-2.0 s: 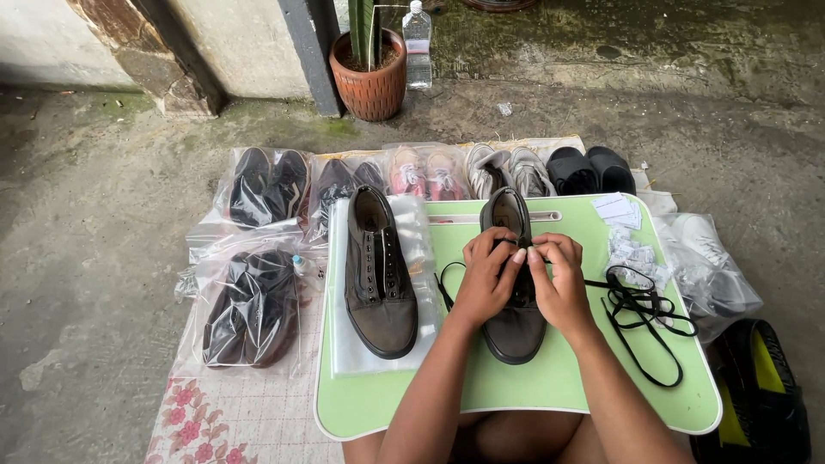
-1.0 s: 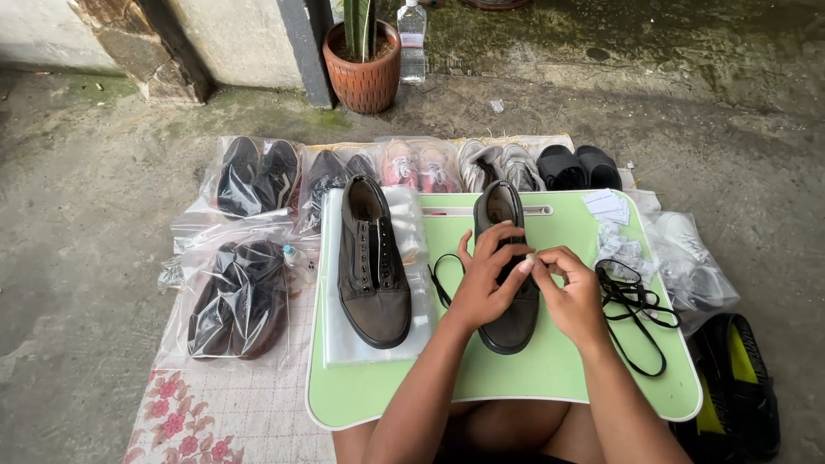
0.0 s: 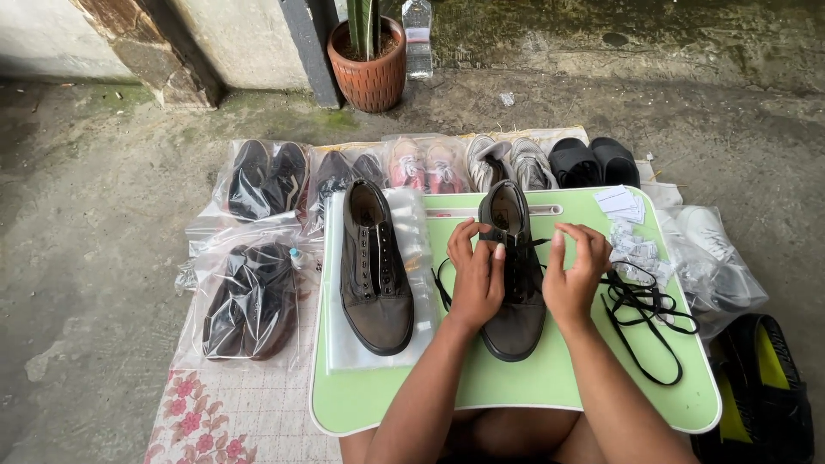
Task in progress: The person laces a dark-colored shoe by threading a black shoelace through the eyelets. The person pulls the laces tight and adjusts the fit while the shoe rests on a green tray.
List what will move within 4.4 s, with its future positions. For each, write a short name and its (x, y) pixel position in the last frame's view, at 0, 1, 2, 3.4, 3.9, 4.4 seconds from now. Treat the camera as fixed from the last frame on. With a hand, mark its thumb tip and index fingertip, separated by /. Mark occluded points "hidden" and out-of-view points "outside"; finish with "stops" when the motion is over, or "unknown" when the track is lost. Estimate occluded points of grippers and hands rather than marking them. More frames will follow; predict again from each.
left hand: (501, 248)/(497, 258) (519, 263)/(514, 260) (502, 250)/(499, 254) (520, 255)/(517, 245) (521, 255)/(514, 256) (519, 253)/(511, 257)
right hand: (561, 234)/(558, 228) (536, 257)/(534, 264) (539, 254)/(543, 263) (535, 249)/(535, 257) (538, 246)/(524, 233) (546, 243)/(538, 224)

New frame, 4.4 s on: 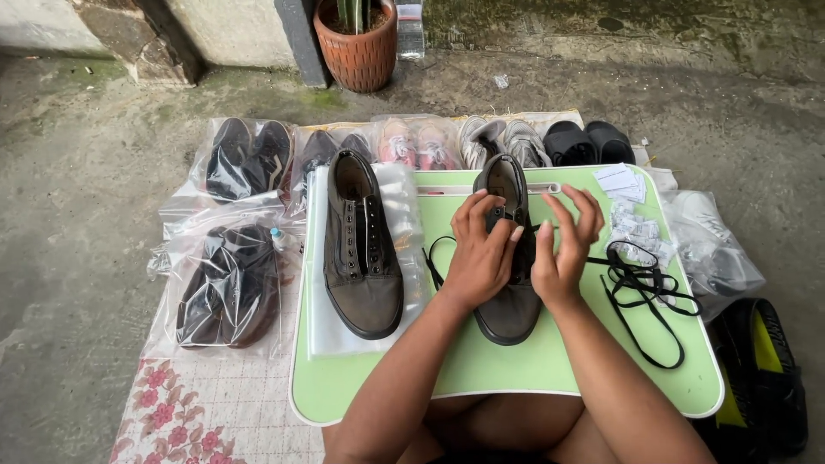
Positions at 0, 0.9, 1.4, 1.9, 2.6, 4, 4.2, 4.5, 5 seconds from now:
black shoelace: (523, 238) (515, 222) (526, 233) (521, 233) (530, 227) (519, 226) (528, 227) (518, 227) (518, 230)
left hand: (520, 229)/(512, 234) (513, 223)/(512, 226) (492, 221)/(498, 227) (523, 231)/(516, 227) (516, 225)/(510, 232) stops
right hand: (550, 218)/(541, 198) (522, 222)/(516, 215) (568, 219)/(562, 222) (535, 224)/(527, 236) (559, 219)/(552, 232) (527, 220)/(523, 224) (542, 219)/(539, 228) (526, 220)/(522, 228) (529, 220)/(524, 227)

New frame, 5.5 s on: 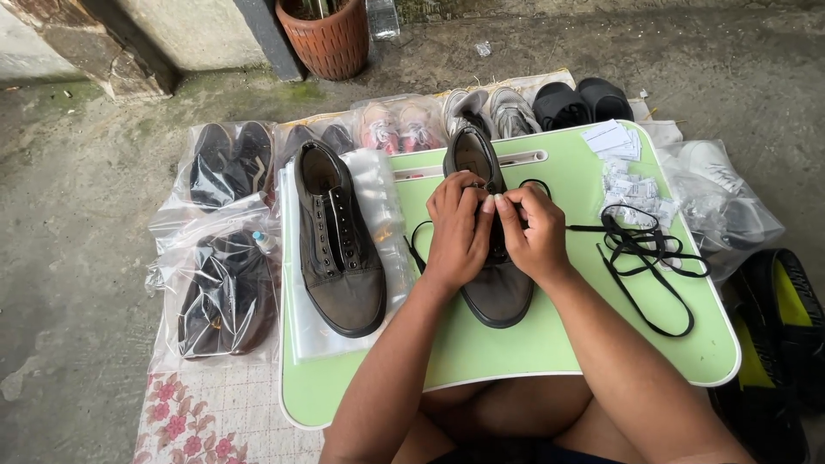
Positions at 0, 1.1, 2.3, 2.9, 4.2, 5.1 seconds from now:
black shoelace: (496, 206) (485, 213) (494, 204) (492, 197) (483, 192) (481, 196)
left hand: (491, 200)/(488, 206) (469, 197)/(483, 192) (480, 202)/(487, 187) (484, 186)/(486, 196) (491, 148)/(497, 158) (444, 189)/(424, 170)
right hand: (500, 196)/(502, 207) (498, 191)/(498, 199) (505, 190)/(508, 207) (499, 197)/(500, 190) (481, 200)/(472, 202) (499, 172)/(487, 168)

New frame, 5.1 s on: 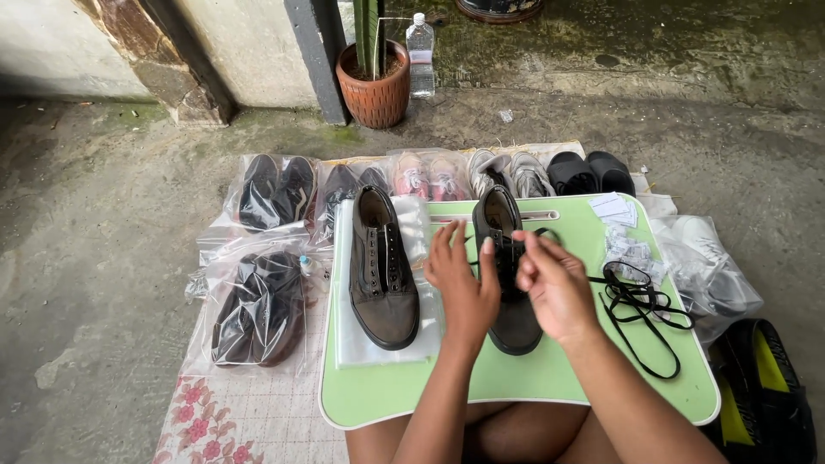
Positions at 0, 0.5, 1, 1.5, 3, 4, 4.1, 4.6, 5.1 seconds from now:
black shoelace: (513, 251) (508, 252) (508, 245) (506, 252) (490, 261) (549, 235) (545, 230) (527, 260) (525, 262)
left hand: (485, 243)/(468, 225) (486, 247)/(477, 236) (500, 247)/(498, 236) (504, 253)/(510, 266) (471, 256)/(474, 267) (514, 260)/(510, 261) (514, 263)/(513, 265) (537, 267)/(536, 274) (512, 251)/(528, 248)
right hand: (529, 234)/(519, 230) (526, 237)/(515, 228) (512, 245)/(504, 235) (512, 244)/(504, 235) (504, 286)/(501, 282) (637, 203)/(634, 186) (598, 222)/(585, 202) (513, 275)/(514, 275) (526, 272)/(519, 273)

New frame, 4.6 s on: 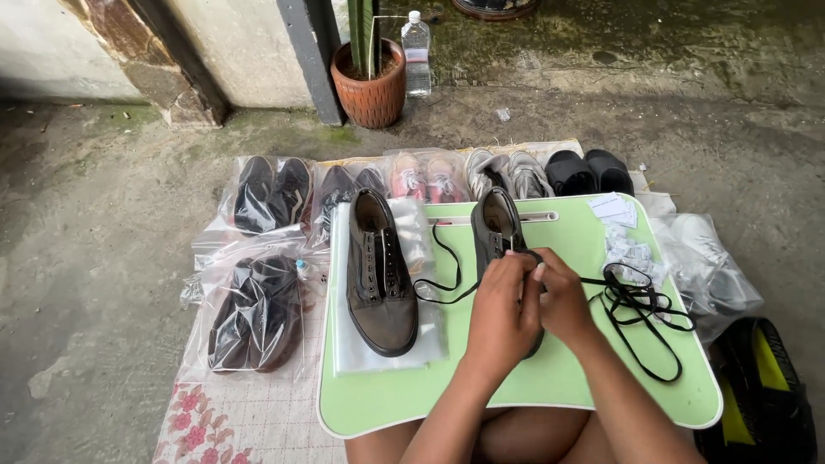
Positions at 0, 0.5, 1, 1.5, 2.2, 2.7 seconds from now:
black shoelace: (528, 262) (527, 263) (550, 244) (545, 242) (529, 251) (522, 260)
left hand: (539, 269)/(538, 276) (514, 253)/(530, 250) (522, 258)/(531, 265) (554, 233)/(559, 236) (538, 253)/(546, 269) (522, 233)/(535, 233)
right hand: (514, 276)/(515, 276) (528, 274)/(520, 275) (594, 242)/(593, 193) (521, 268)/(511, 271) (521, 273)/(509, 269) (524, 277)/(519, 274)

